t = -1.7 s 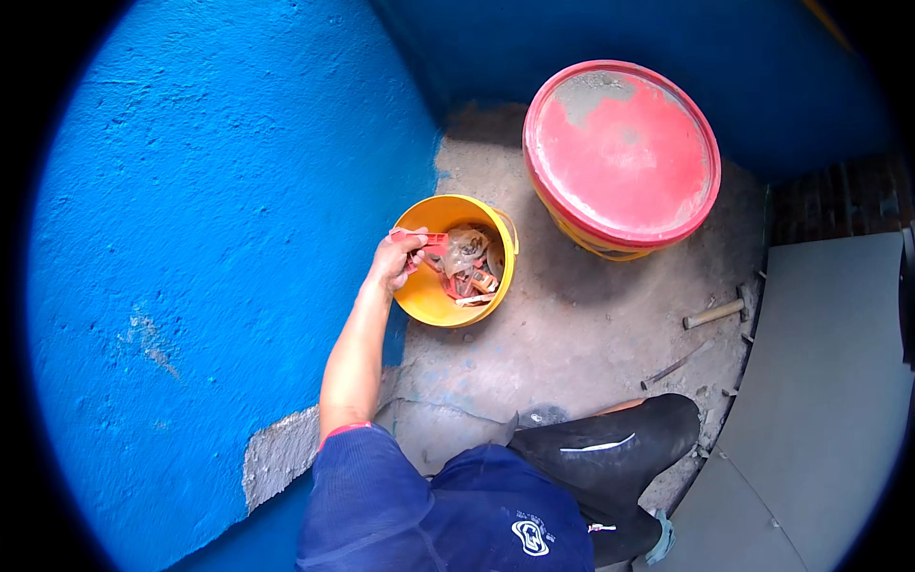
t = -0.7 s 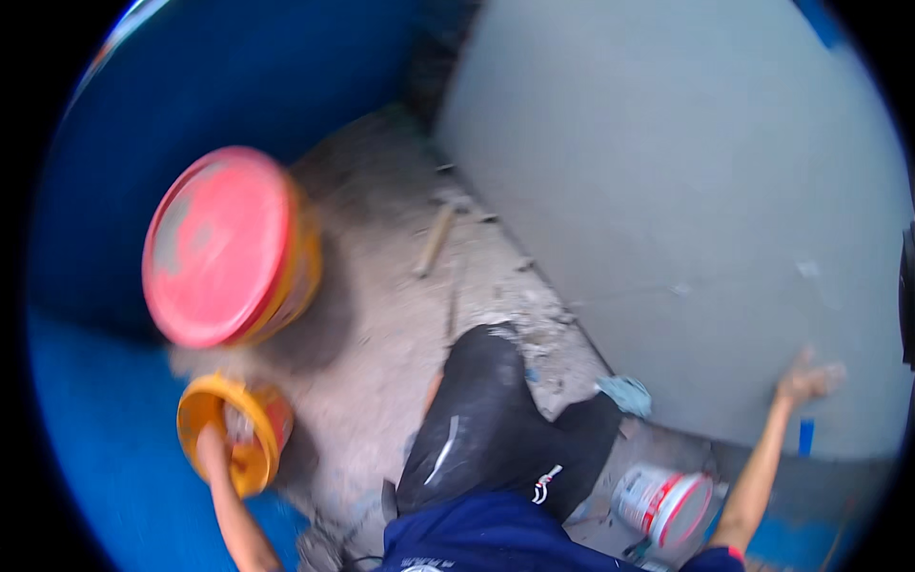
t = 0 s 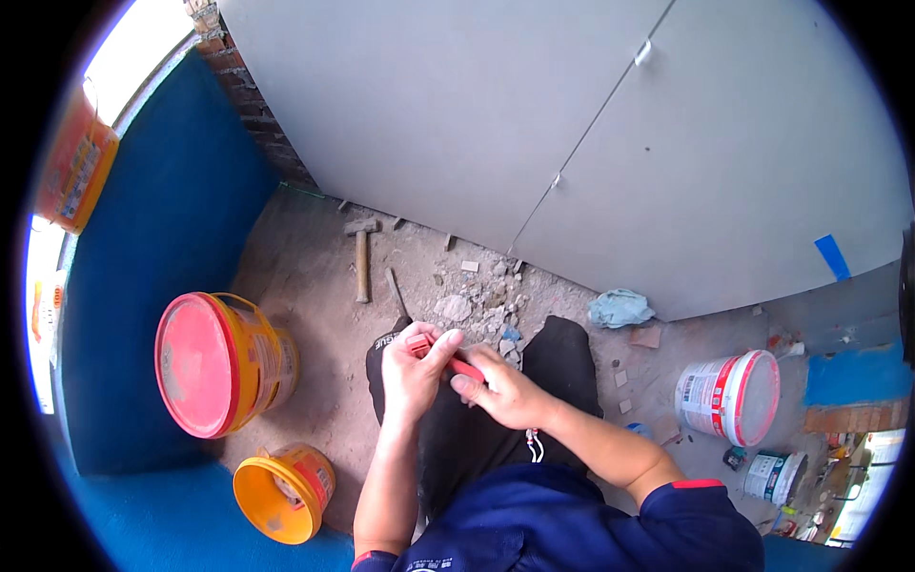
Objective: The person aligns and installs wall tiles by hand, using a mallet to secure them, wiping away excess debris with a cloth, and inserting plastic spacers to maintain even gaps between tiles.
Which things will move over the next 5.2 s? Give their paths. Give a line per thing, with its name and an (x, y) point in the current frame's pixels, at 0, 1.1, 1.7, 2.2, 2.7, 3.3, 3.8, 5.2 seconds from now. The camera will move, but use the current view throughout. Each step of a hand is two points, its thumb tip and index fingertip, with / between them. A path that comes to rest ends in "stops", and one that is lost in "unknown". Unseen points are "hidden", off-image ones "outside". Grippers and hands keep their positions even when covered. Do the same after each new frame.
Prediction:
red plastic tile wedge: (420, 346) (524, 257) (551, 298) (510, 289) (497, 244) (507, 249) (515, 254) (520, 248)
red plastic tile wedge: hidden hidden hidden (475, 284) (471, 246) (480, 254) hidden (518, 185)
red plastic tile wedge: (466, 369) (546, 266) (548, 317) (556, 332) (617, 348) (703, 307) hidden hidden
left hand: (455, 336)/(445, 345) (546, 263)/(548, 266) (540, 309)/(550, 315) (493, 280)/(498, 287) (492, 237)/(485, 241) (499, 255)/(483, 254) (515, 258)/(497, 257) (500, 191)/(502, 169)
right hand: (456, 383)/(455, 366) (550, 282)/(542, 276) (553, 324)/(557, 306) (553, 335)/(552, 321) (605, 346)/(610, 345) (688, 299)/(688, 305) (795, 219)/(820, 216) (570, 332)/(579, 308)

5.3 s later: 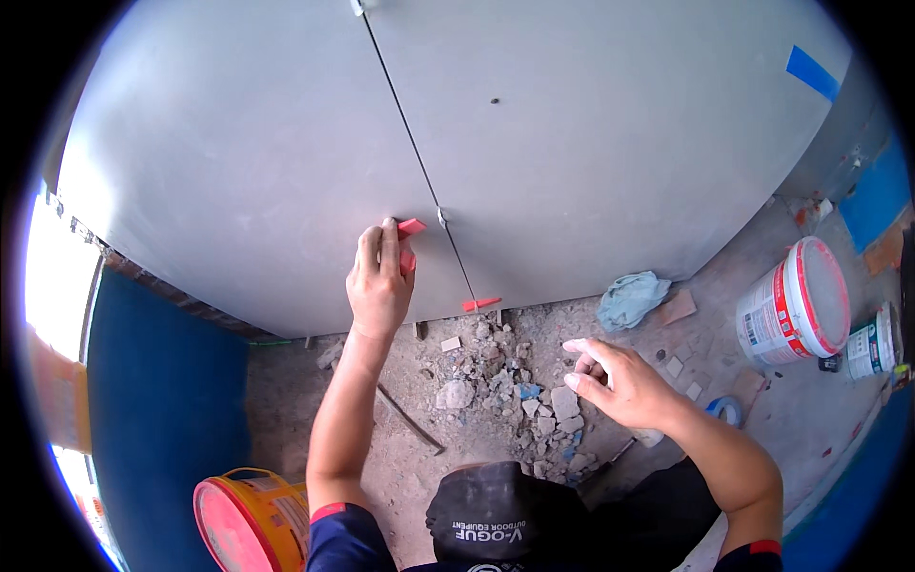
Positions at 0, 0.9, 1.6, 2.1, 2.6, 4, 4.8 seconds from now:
red plastic tile wedge: (410, 227) (446, 209) (432, 207) (453, 204) stops
red plastic tile wedge: (407, 260) (429, 260) (420, 240) (442, 253) (433, 302) (329, 32) (355, 43)
red plastic tile wedge: hidden hidden hidden hidden (453, 328) (634, 187) (782, 7)
left hand: (399, 249)/(391, 221) (429, 227)/(434, 207) (455, 226)/(413, 240) (453, 229)/(432, 247) (411, 280)/(439, 294) (301, 65)/(293, 31) (368, 72)/(283, 81)
right hand: (574, 380)/(572, 348) (513, 321)/(521, 315) (765, 108)/(773, 89) unknown

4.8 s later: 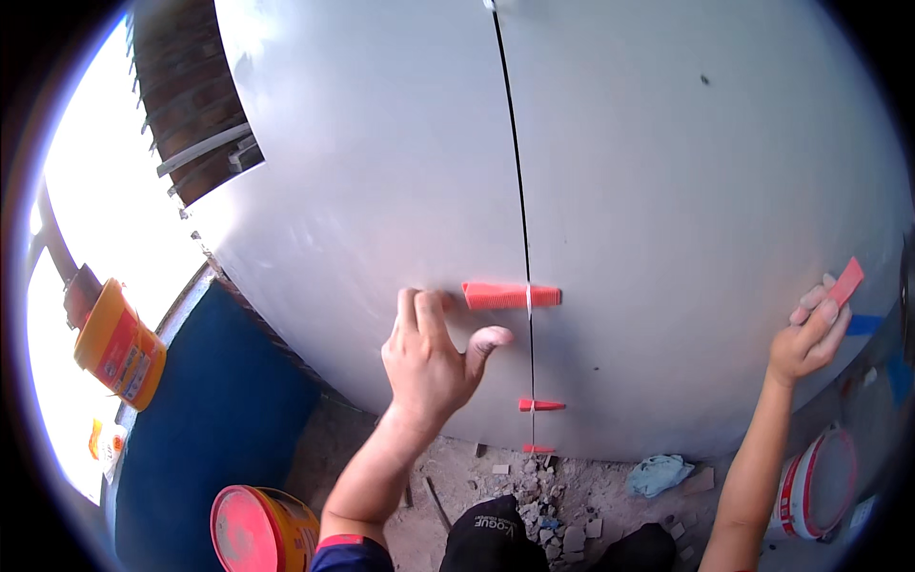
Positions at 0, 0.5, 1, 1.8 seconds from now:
red plastic tile wedge: (512, 296) (522, 311) (538, 302) (538, 302)
red plastic tile wedge: (845, 283) (836, 322) (686, 377) (442, 44)
left hand: (517, 330)/(450, 302) (522, 313)/(483, 332) (579, 434)/(557, 384) (423, 58)/(394, 48)
right hand: (834, 303)/(825, 278) (821, 338)/(813, 308) (692, 405)/(704, 364) (800, 168)/(823, 116)

